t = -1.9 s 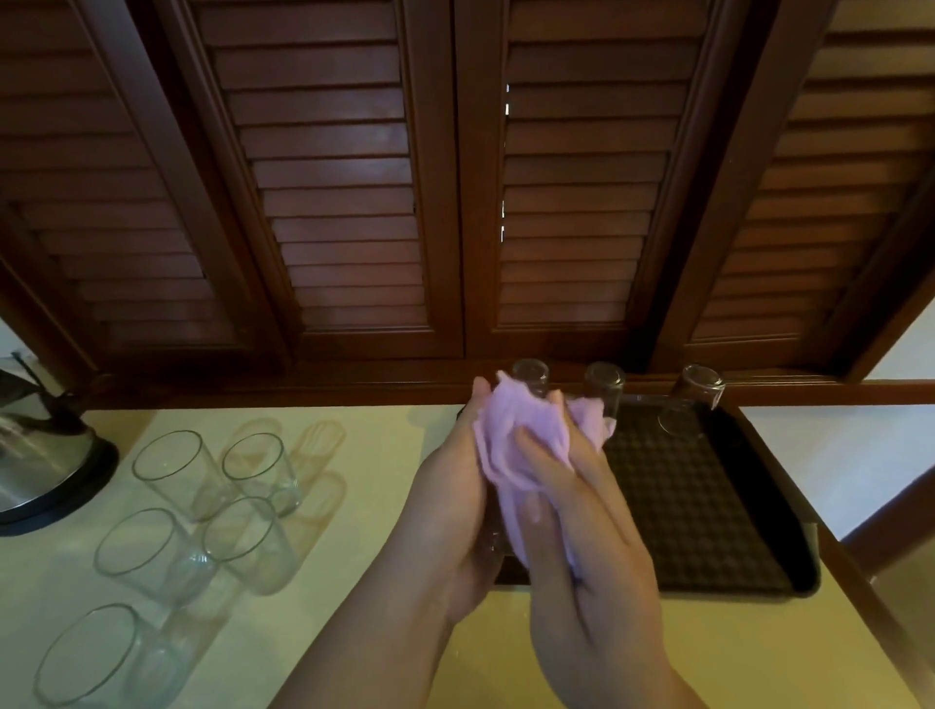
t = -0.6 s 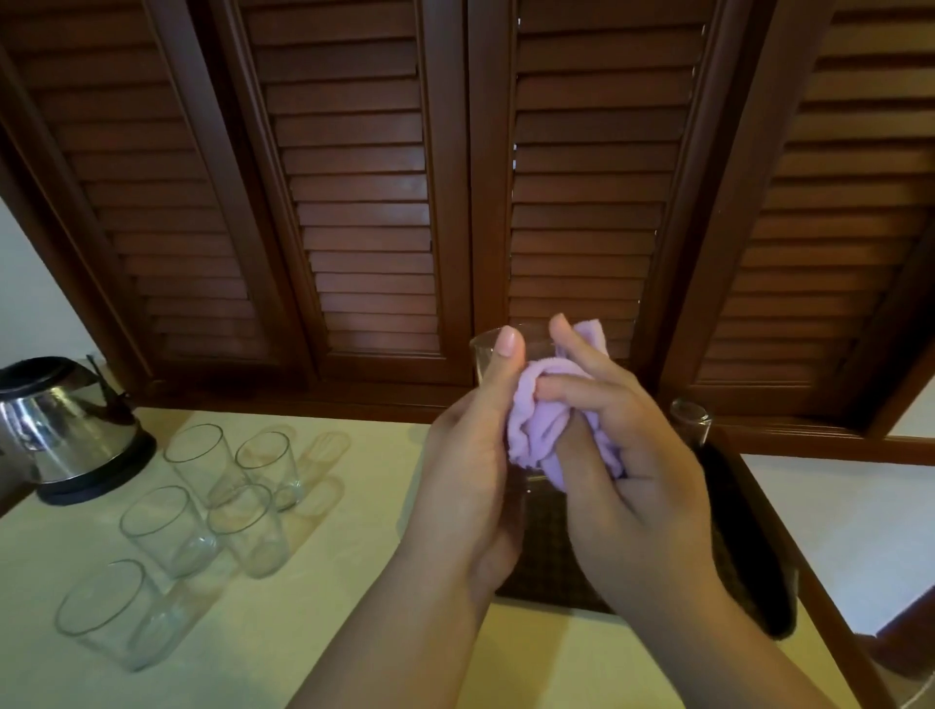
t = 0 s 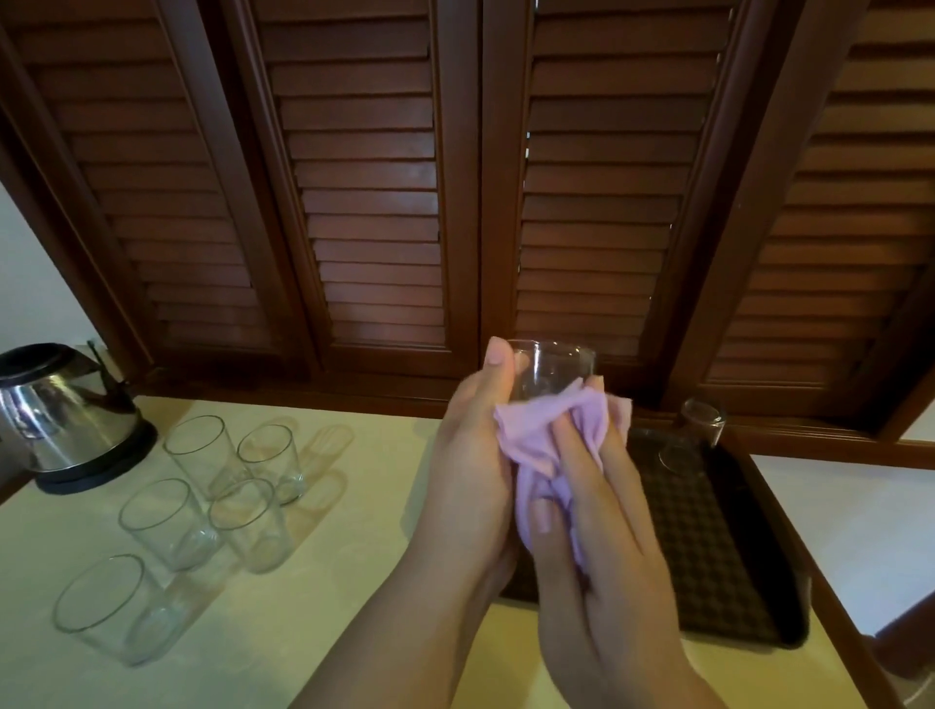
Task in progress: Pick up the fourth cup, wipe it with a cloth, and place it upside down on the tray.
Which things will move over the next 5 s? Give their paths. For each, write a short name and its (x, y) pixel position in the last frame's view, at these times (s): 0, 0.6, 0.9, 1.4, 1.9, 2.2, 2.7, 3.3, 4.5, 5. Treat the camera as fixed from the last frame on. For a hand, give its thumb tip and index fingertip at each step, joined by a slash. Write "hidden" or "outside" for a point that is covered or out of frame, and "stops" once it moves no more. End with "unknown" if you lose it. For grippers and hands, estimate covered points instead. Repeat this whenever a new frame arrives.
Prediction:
lilac cloth: (548, 439) (508, 415) (447, 402) (376, 422) (391, 417) (460, 316) (475, 341) (455, 421) (478, 321) (499, 316)
clear drinking glass: (548, 387) (468, 404) (431, 412) (393, 373) (442, 363) (425, 418) (442, 423) (447, 360) (470, 402) (446, 365)
right hand: (545, 481)/(553, 396) (508, 449)/(527, 370) (443, 440)/(461, 360) (375, 453)/(391, 375) (394, 461)/(397, 372) (470, 363)/(473, 298) (492, 382)/(486, 323) (445, 446)/(467, 376) (496, 340)/(492, 291) (502, 336)/(486, 299)

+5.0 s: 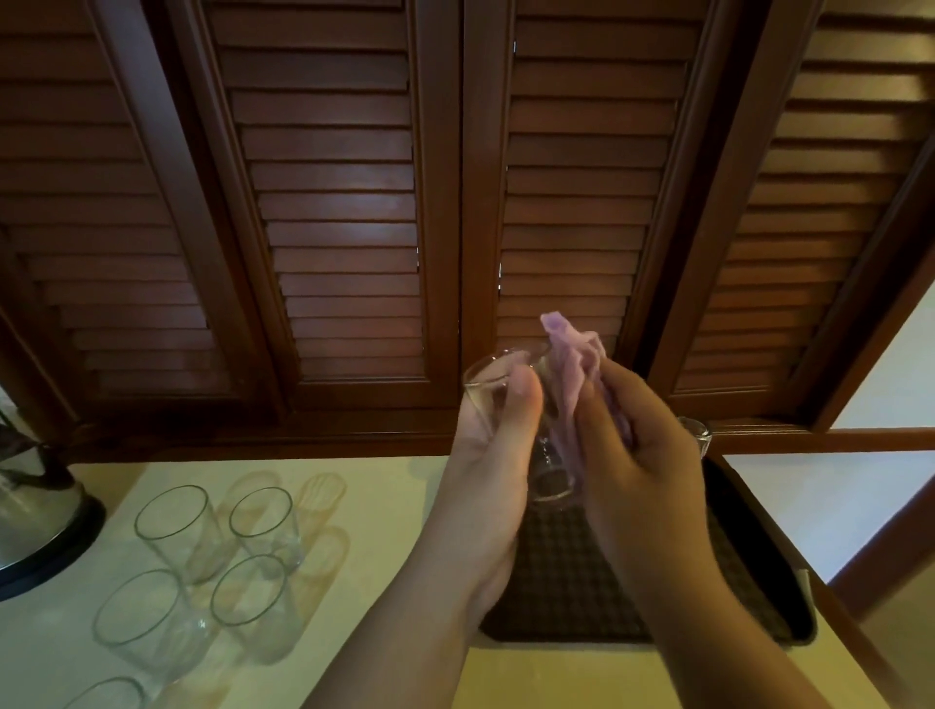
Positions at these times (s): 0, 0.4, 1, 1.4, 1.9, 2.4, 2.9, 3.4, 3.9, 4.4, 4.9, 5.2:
lilac cloth: (573, 373) (561, 392) (545, 420) (598, 501) (586, 431) (635, 514) (598, 427) (591, 452) (599, 477) (617, 483) (678, 485) (712, 402)
clear drinking glass: (523, 427) (534, 430) (538, 464) (574, 437) (574, 471) (625, 459) (549, 443) (551, 458) (557, 427) (564, 410) (609, 425) (658, 466)
left hand: (542, 376)/(551, 358) (576, 463)/(516, 379) (513, 405)/(536, 405) (544, 401)/(544, 387) (571, 413)/(573, 412) (598, 424)/(598, 416) (589, 398)/(561, 407) (520, 393)/(570, 419) (565, 387)/(586, 403) (603, 371)/(579, 384) (646, 385)/(623, 396) (619, 415)/(665, 418)

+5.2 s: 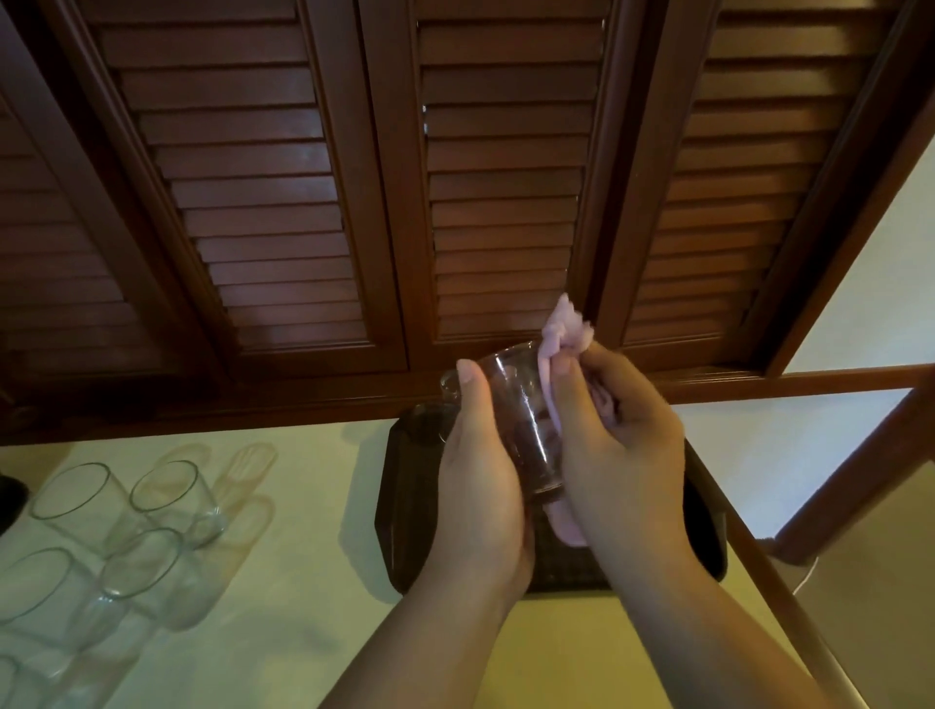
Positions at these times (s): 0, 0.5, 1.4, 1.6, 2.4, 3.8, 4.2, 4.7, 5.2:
lilac cloth: (564, 351) (589, 368) (585, 530) (599, 543) (640, 537) (642, 535) (646, 535) (561, 531) (560, 537)
clear drinking glass: (523, 421) (538, 418) (552, 438) (558, 448) (603, 457) (636, 446) stops
left hand: (472, 370)/(541, 371) (498, 352)/(553, 369) (585, 413)/(572, 431) (604, 436)/(556, 431) (613, 492)/(599, 431) (665, 456)/(609, 416) (500, 398)/(463, 370) (457, 397)/(460, 372) (461, 394)/(437, 360)
right hand: (567, 363)/(549, 343) (587, 378)/(574, 351) (611, 470)/(586, 473) (606, 479)/(587, 485) (648, 540)/(629, 536) (644, 542)/(631, 535) (641, 543)/(634, 527) (563, 549)/(555, 525) (569, 553)/(558, 518)

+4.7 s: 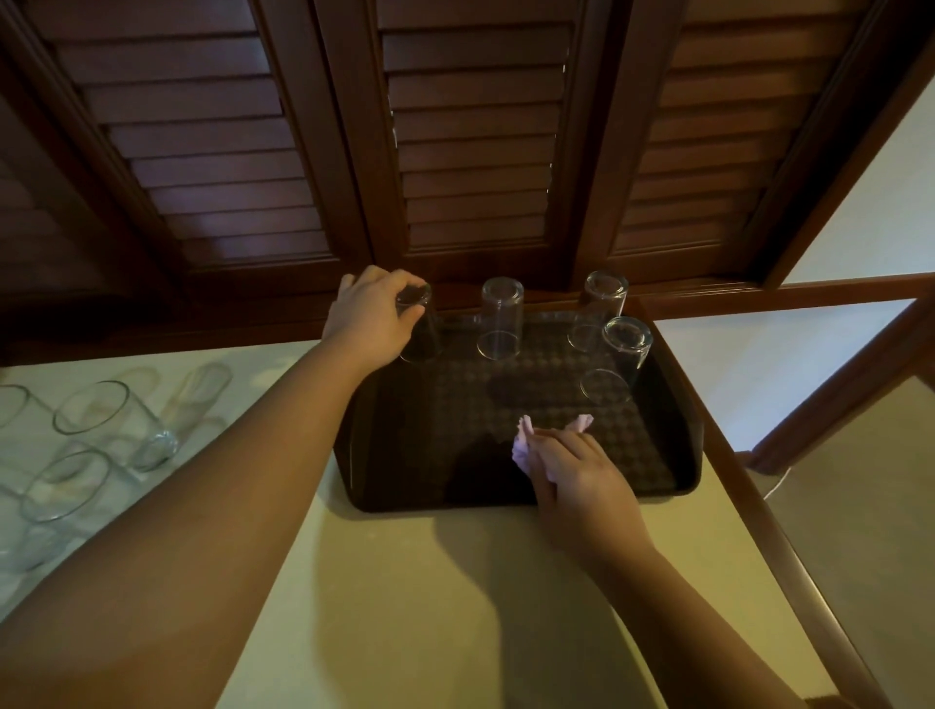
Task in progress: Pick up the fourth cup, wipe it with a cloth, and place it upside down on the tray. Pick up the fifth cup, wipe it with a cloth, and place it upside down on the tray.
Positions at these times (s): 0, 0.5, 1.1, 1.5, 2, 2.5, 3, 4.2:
lilac cloth: (529, 446) (528, 452) (318, 441) (146, 489) (152, 534) outside outside (237, 233)
clear drinking glass: (85, 494) (85, 494) (85, 494) (85, 494) (97, 487) (15, 470) hidden (100, 321)
left hand: (419, 308)/(423, 281) (421, 304)/(395, 266) (247, 495)/(255, 504) (19, 553)/(4, 524) (130, 481)/(98, 448) outside/(50, 419) outside/(12, 363) (146, 228)/(237, 215)
right hand: (529, 464)/(523, 440) (536, 468)/(527, 434) (329, 441)/(320, 419) (155, 476)/(141, 462) (161, 475)/(151, 498) (12, 414)/outside outside/(11, 389) (224, 318)/(249, 235)

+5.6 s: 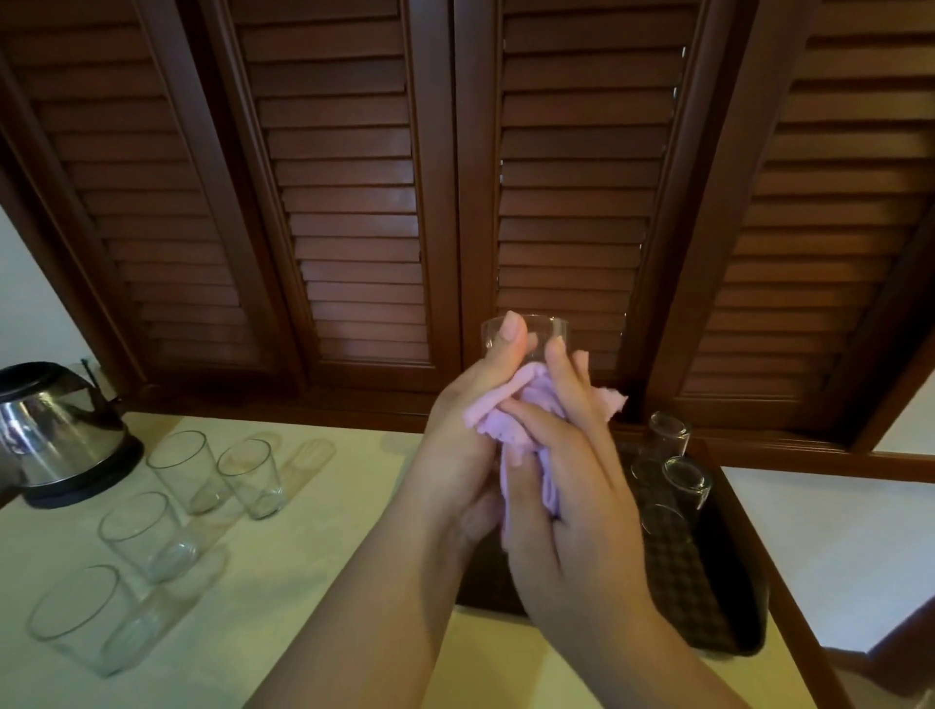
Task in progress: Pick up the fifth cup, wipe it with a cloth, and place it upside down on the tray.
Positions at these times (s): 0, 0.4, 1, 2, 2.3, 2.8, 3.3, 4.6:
lilac cloth: (523, 417) (542, 411) (546, 407) (455, 340) (414, 405) (403, 407) (375, 410) (427, 379)
clear drinking glass: (529, 358) (538, 358) (556, 357) (441, 383) (442, 346) (436, 338) (403, 323) (407, 333)
right hand: (526, 426)/(496, 395) (544, 432)/(516, 384) (548, 419)/(539, 361) (452, 334)/(453, 308) (383, 422)/(399, 398) (378, 403)/(388, 383) (366, 368)/(366, 363) (445, 409)/(427, 365)

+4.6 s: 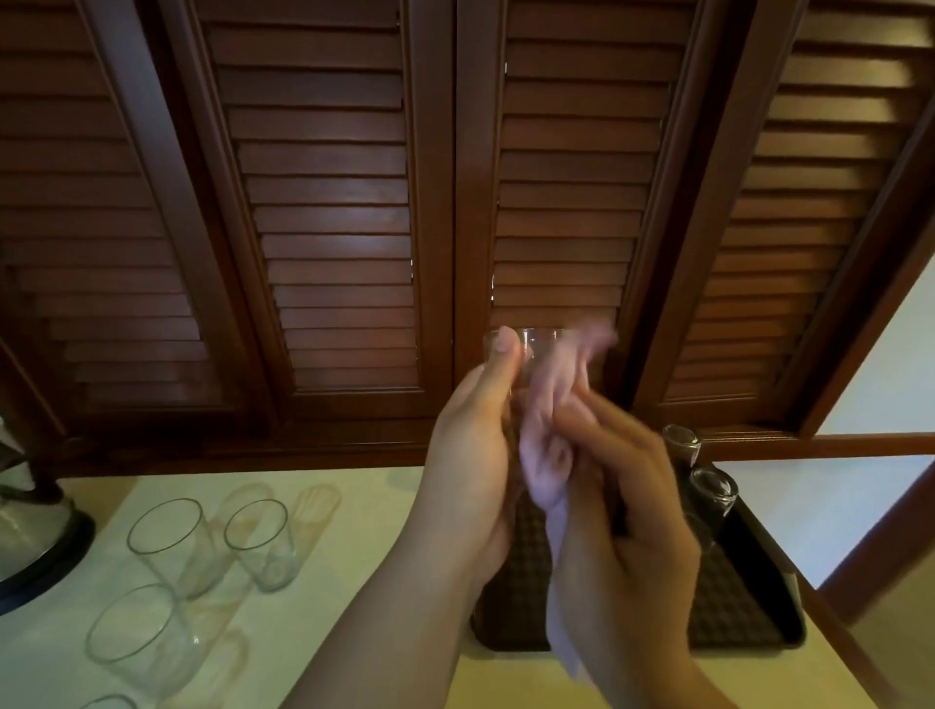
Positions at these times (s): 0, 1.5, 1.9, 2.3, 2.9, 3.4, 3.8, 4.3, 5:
lilac cloth: (552, 431) (636, 476) (674, 458) (697, 426) (709, 473) (687, 463) (672, 476) (645, 545) (623, 383)
clear drinking glass: (523, 383) (581, 428) (613, 417) (644, 416) (654, 438) (626, 419) (618, 428) (628, 421) (578, 452)
left hand: (512, 344)/(576, 375) (544, 354)/(593, 389) (574, 370)/(617, 394) (630, 374)/(655, 387) (693, 382)/(634, 393) (650, 371)/(645, 410) (655, 363)/(628, 403) (674, 376)/(599, 364) (563, 409)/(564, 421)
right hand: (573, 462)/(557, 418) (622, 467)/(613, 457) (663, 445)/(658, 418) (692, 414)/(687, 388) (699, 466)/(693, 446) (692, 461)/(678, 433) (663, 480)/(657, 452) (633, 456)/(608, 442) (637, 403)/(616, 398)

